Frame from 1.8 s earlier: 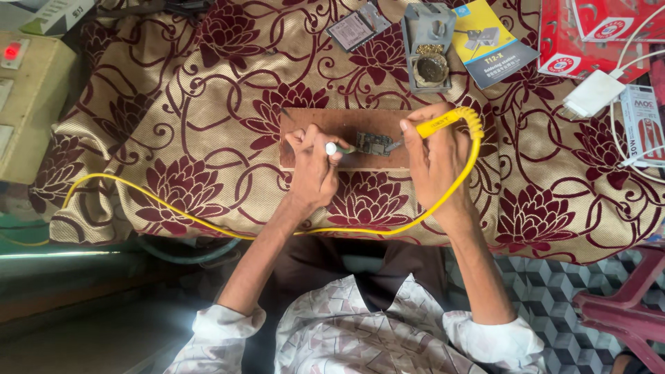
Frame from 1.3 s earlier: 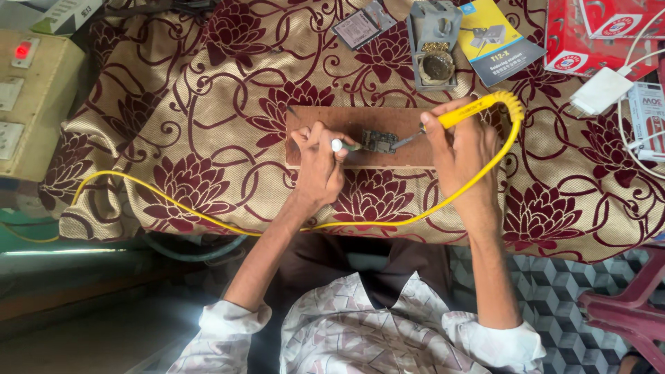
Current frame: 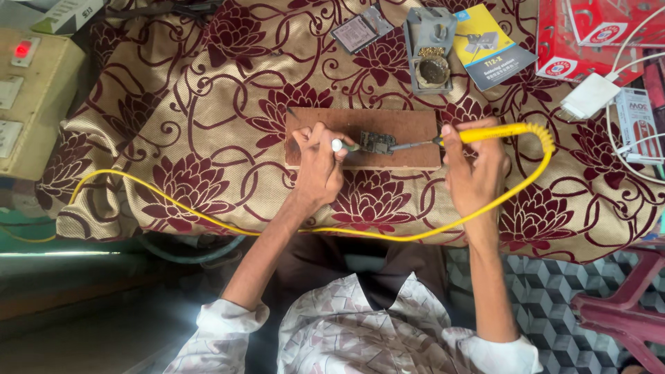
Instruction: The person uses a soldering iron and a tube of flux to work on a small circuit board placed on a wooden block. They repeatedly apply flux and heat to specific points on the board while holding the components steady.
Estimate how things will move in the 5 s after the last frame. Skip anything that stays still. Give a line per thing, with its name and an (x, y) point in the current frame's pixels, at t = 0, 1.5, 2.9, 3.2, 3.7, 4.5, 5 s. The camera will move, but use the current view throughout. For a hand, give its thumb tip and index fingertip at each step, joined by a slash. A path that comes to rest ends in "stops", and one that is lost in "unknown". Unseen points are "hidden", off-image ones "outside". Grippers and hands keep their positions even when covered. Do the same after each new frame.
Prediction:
yellow soldering iron: (465, 136) (470, 165) (476, 155) (483, 153) (484, 155) (478, 137) (468, 138)
green flux tube with white end: (341, 146) (347, 142) (349, 136) (350, 135) (350, 132) stops
left hand: (349, 136)/(354, 137) (354, 137)/(356, 134) (355, 134)/(356, 128) (355, 132)/(356, 128) (356, 129)/(356, 123) (351, 138)/(356, 129) (349, 128)/(352, 123)
right hand: (448, 133)/(457, 135) (486, 157)/(479, 153) (498, 145)/(482, 139) (505, 144)/(491, 139) (505, 147)/(497, 140) (493, 132)/(481, 127) (489, 118)/(473, 128)

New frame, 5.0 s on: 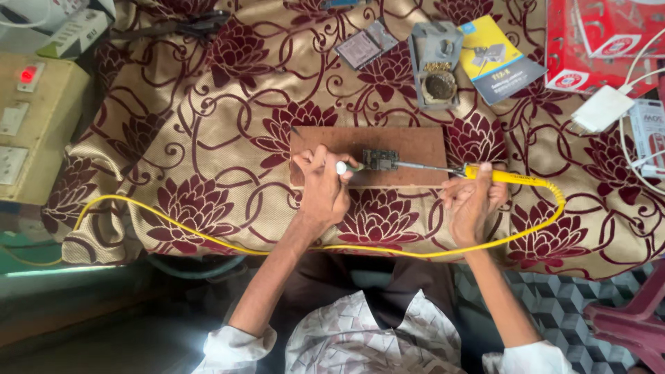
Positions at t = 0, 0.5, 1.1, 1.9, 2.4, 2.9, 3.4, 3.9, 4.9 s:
yellow soldering iron: (472, 172) (473, 166) (476, 169) (484, 175) stops
green flux tube with white end: (345, 167) (347, 160) (350, 163) (352, 164) (356, 167) (360, 167) (361, 167) (353, 167) (356, 160)
left hand: (349, 165)/(352, 159) (349, 159)/(353, 154) (353, 158)/(357, 158) (356, 161)/(359, 160) (362, 162)/(365, 159) (366, 161)/(369, 158) (371, 162)/(372, 157) (361, 158)/(370, 149) (360, 155)/(361, 149)

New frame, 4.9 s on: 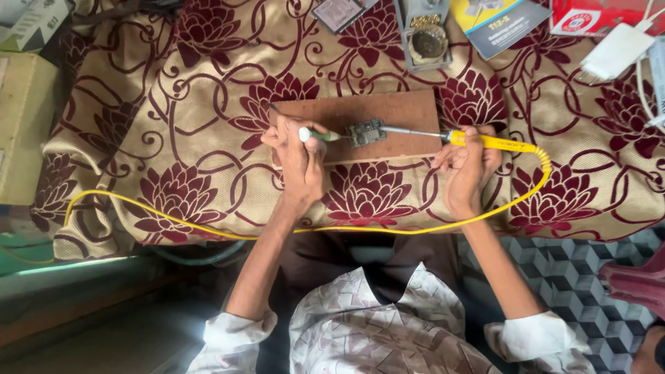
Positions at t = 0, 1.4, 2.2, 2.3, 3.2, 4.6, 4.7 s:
yellow soldering iron: (458, 138) (503, 140) (469, 157) (476, 149) (439, 98) (471, 144) (475, 164)
green flux tube with white end: (316, 135) (329, 137) (280, 153) (279, 159) (267, 158) (282, 183) (281, 191)
left hand: (317, 129)/(324, 122) (326, 129)/(339, 123) (274, 146)/(292, 136) (269, 147)/(291, 138) (254, 146)/(281, 142) (289, 172)/(297, 155) (289, 178)/(297, 161)
right hand: (475, 116)/(464, 124) (533, 120)/(496, 121) (473, 143)/(483, 127) (486, 137)/(489, 119) (441, 70)/(444, 54) (490, 135)/(480, 110) (502, 157)/(479, 139)

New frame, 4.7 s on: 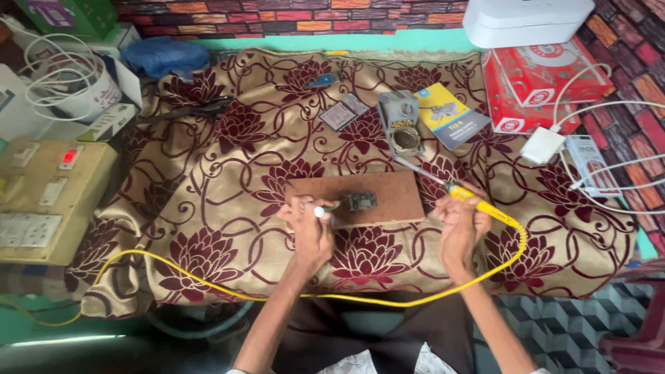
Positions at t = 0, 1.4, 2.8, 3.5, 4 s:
yellow soldering iron: (460, 193) (447, 192) (433, 201) (436, 193) (442, 191)
green flux tube with white end: (323, 212) (331, 188) stops
left hand: (332, 200)/(334, 192) (331, 182)/(336, 179) (325, 178)/(332, 176) stops
right hand: (477, 186)/(460, 177) (461, 172)/(444, 183) (440, 186)/(434, 189) (445, 177)/(434, 185) (459, 174)/(439, 182)

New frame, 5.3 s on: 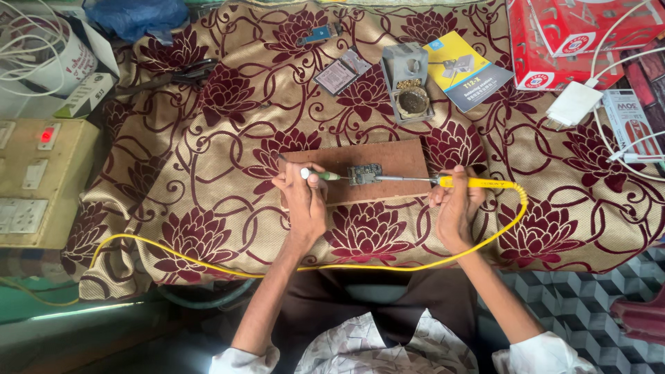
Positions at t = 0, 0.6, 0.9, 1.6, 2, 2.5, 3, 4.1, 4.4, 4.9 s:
right hand: (461, 159)/(447, 171) (464, 159)/(450, 171) (462, 156)/(447, 169) (462, 154)/(450, 167) (458, 157)/(448, 169) (460, 155)/(448, 167) (472, 150)/(450, 160) (471, 155)/(455, 167) (467, 154)/(453, 167) (454, 165)/(446, 179)

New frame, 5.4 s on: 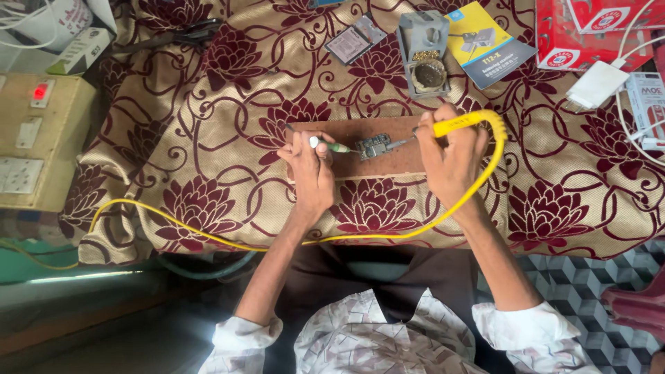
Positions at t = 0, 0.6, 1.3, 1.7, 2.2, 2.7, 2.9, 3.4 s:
yellow soldering iron: (442, 129) (454, 157) (466, 182) (489, 192) (458, 221) (467, 223) (468, 228) (467, 156)
green flux tube with white end: (326, 144) (308, 159) (290, 165) (266, 181) (273, 197) (287, 187) (290, 182) (321, 162)
left hand: (325, 136)/(333, 134) (299, 148)/(315, 144) (289, 158)/(299, 149) (260, 176)/(278, 161) (271, 189)/(286, 178) (293, 191)/(299, 172) (293, 185)/(298, 168) (322, 165)/(327, 149)
right hand: (419, 122)/(429, 134) (465, 135)/(455, 149) (469, 180)/(473, 160) (514, 195)/(504, 179) (464, 213)/(466, 198) (460, 228)/(467, 208) (452, 216)/(462, 205) (469, 158)/(469, 137)

